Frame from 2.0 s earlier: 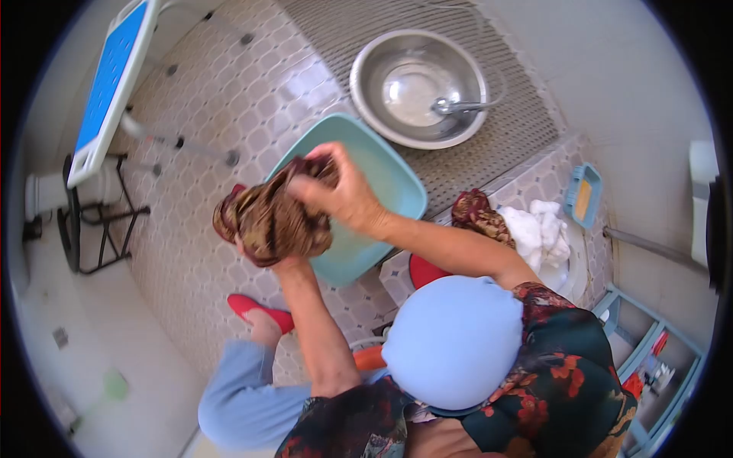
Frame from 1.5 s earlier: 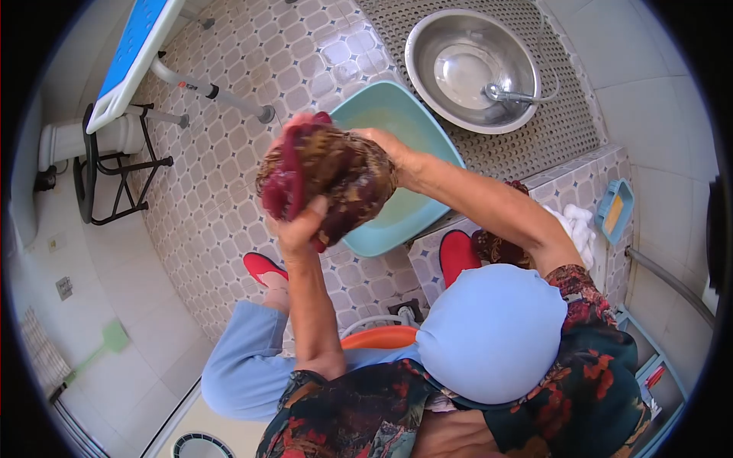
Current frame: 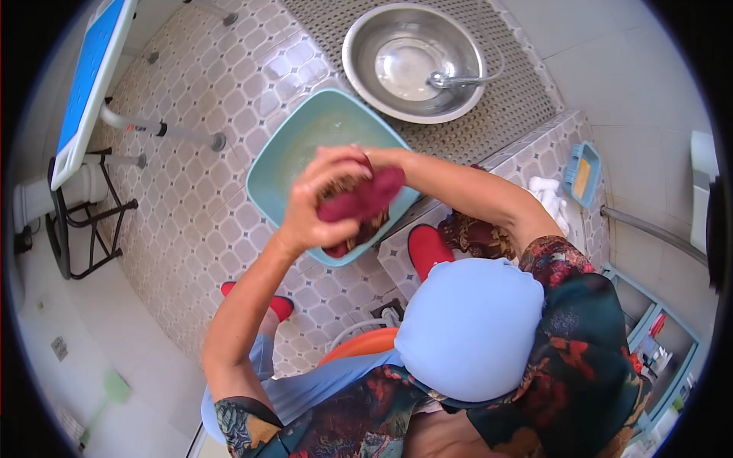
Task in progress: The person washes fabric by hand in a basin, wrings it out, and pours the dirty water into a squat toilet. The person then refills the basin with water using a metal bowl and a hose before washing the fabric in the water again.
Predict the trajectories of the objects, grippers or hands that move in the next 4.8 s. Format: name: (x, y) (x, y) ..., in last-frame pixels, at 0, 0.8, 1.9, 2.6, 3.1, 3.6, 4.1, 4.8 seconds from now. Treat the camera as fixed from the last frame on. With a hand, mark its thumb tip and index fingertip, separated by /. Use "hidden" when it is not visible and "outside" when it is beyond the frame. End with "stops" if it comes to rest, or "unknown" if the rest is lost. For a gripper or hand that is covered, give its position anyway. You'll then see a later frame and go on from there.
brown and maroon patterned garment: (357, 206) (423, 64) stops
patterned garment with maroon lining: (475, 234) (475, 234) (382, 136) (330, 178) (328, 183) (321, 166) (322, 179) (330, 182)
left hand: (358, 218)/(365, 178) (388, 135)/(389, 129) (370, 177)/(367, 163) (349, 203)/(321, 196) (328, 188)/(323, 188) (324, 212)/(313, 206) (371, 206)/(363, 185) (274, 158)/(288, 154)
right hand: (320, 159)/(321, 180) (486, 194)/(489, 147) (402, 144)/(404, 114) (352, 182)/(336, 159) (348, 172)/(341, 146) (335, 151)/(357, 132) (324, 194)/(311, 163) (316, 137)/(326, 123)

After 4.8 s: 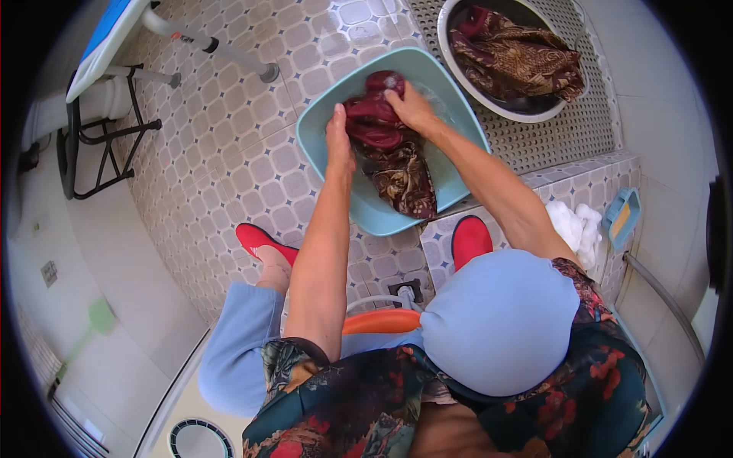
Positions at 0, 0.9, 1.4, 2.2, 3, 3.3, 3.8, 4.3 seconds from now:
patterned garment with maroon lining: (389, 145) (402, 179) (400, 172) (401, 173) (390, 141) (391, 144) (387, 147) (391, 164)
left hand: (338, 104)/(352, 104) (367, 125)/(364, 135) (366, 136)/(366, 137) (369, 120)/(363, 127) (390, 182)/(394, 157) (399, 192)/(397, 174) (383, 159)/(374, 146) (340, 125)/(374, 127)
right hand: (386, 94)/(398, 83) (383, 134)/(390, 129) (379, 116)/(382, 116) (385, 119)/(390, 116) (419, 92)/(409, 83) (406, 107)/(421, 95) (392, 114)/(402, 78) (370, 203)/(349, 181)

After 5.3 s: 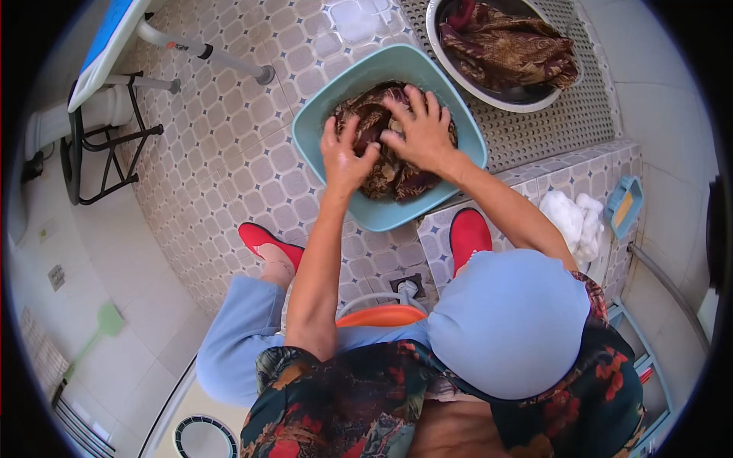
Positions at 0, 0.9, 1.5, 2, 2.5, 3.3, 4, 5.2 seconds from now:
patterned garment with maroon lining: (389, 141) (384, 164) (376, 163) (393, 131) (382, 138) (385, 140) (391, 162) (395, 154)
left hand: (375, 147)/(350, 116) (324, 133)/(366, 137) (342, 141)/(355, 131) (387, 161)/(357, 113) (382, 159)/(354, 113) (378, 183)/(352, 149) (341, 225)/(338, 159) (329, 126)/(330, 96)
right hand: (392, 131)/(396, 95) (372, 156)/(361, 152) (355, 120)/(364, 121) (393, 140)/(396, 106) (388, 137)/(386, 103) (403, 144)/(387, 124) (381, 169)/(363, 108) (389, 139)/(381, 97)

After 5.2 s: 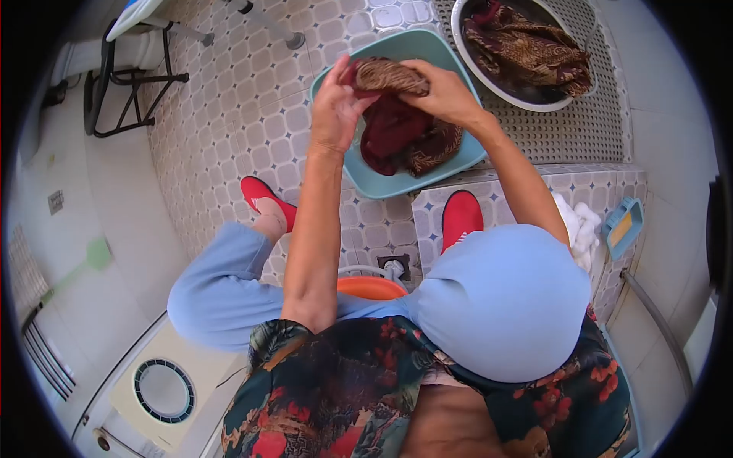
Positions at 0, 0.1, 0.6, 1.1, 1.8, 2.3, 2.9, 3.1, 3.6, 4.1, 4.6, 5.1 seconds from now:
patterned garment with maroon lining: (401, 118) (409, 111) (417, 84) (313, 49) (386, 95) (400, 108) (393, 104) (380, 105) (400, 104) (396, 100) (392, 100) (328, 59)
left hand: (344, 80)/(351, 58) (368, 110)/(357, 86) (332, 104)/(333, 100) (140, 41)/(157, 18) (349, 92)/(348, 91) (389, 115)/(400, 88) (353, 92)/(369, 84) (320, 97)/(337, 85) (376, 126)/(386, 96) (385, 116)/(385, 87) (380, 111)/(390, 108) (400, 142)/(370, 91)
right hand: (397, 103)/(397, 67) (417, 93)/(423, 66) (473, 63)/(459, 48) unknown

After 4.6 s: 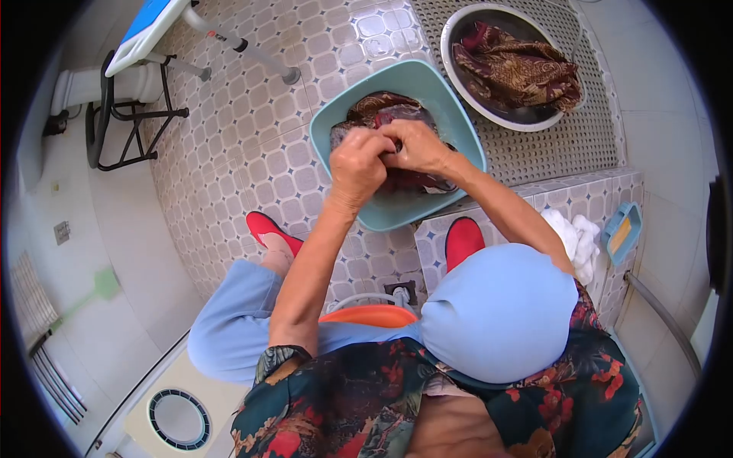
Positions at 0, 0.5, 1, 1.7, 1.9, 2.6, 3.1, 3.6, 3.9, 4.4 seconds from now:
patterned garment with maroon lining: (389, 137) (326, 105) (362, 98) (362, 130) (374, 136) (378, 128) (365, 145) (386, 151) (393, 161) (391, 165)
left hand: (378, 150)/(388, 147) (400, 177)/(368, 128) (302, 113)/(298, 90) (327, 114)/(342, 96) (341, 95)/(353, 78) (345, 147)/(373, 134) (342, 161)/(369, 150) (364, 166)/(398, 160) (399, 169)/(398, 153) (396, 181)/(384, 147)
right hand: (384, 160)/(378, 139) (304, 89)/(308, 67) (420, 81)/(405, 57) (384, 189)/(358, 127) (378, 158)/(368, 113) (371, 115)/(381, 101) (399, 105)/(381, 109) (438, 44)/(392, 48) (363, 87)/(366, 87) (380, 107)/(388, 98)

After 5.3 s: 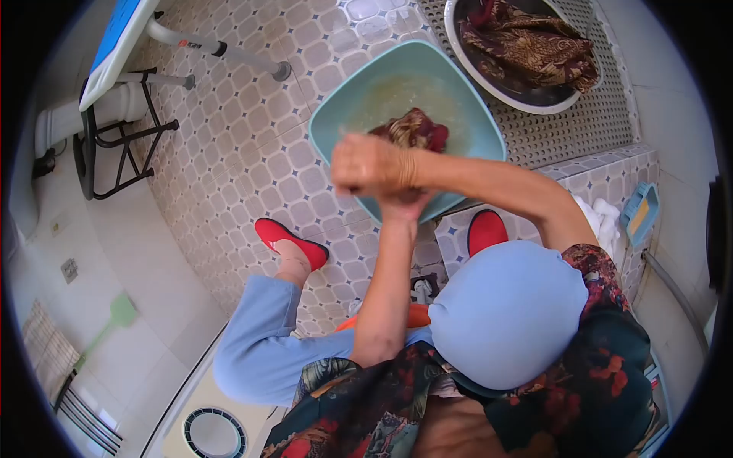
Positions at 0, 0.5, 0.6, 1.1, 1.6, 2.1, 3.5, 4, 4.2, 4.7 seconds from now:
patterned garment with maroon lining: (407, 140) (367, 177) (384, 165) (369, 156) (443, 205) (398, 177) (198, 238) (190, 251) (191, 248) (193, 258)
teal plastic basin: (408, 134) (408, 134) (408, 134) (408, 134) (408, 134) (408, 134) (407, 129) (400, 130) (398, 117) (394, 156)
left hand: (382, 160)/(410, 150) (319, 186)/(334, 145) (318, 189)/(327, 141) (420, 177)/(405, 104) (442, 213)/(480, 187) (406, 194)/(430, 184) (120, 268)/(122, 253) (117, 278)/(119, 263) stops
right hand: (344, 190)/(349, 182) (411, 244)/(410, 230) (444, 136)/(444, 132) (408, 97)/(397, 114) (358, 132)/(347, 129) (334, 125)/(329, 118) (487, 114)/(480, 100) (441, 62)/(434, 56) (432, 30)/(417, 25) (443, 118)/(402, 126)

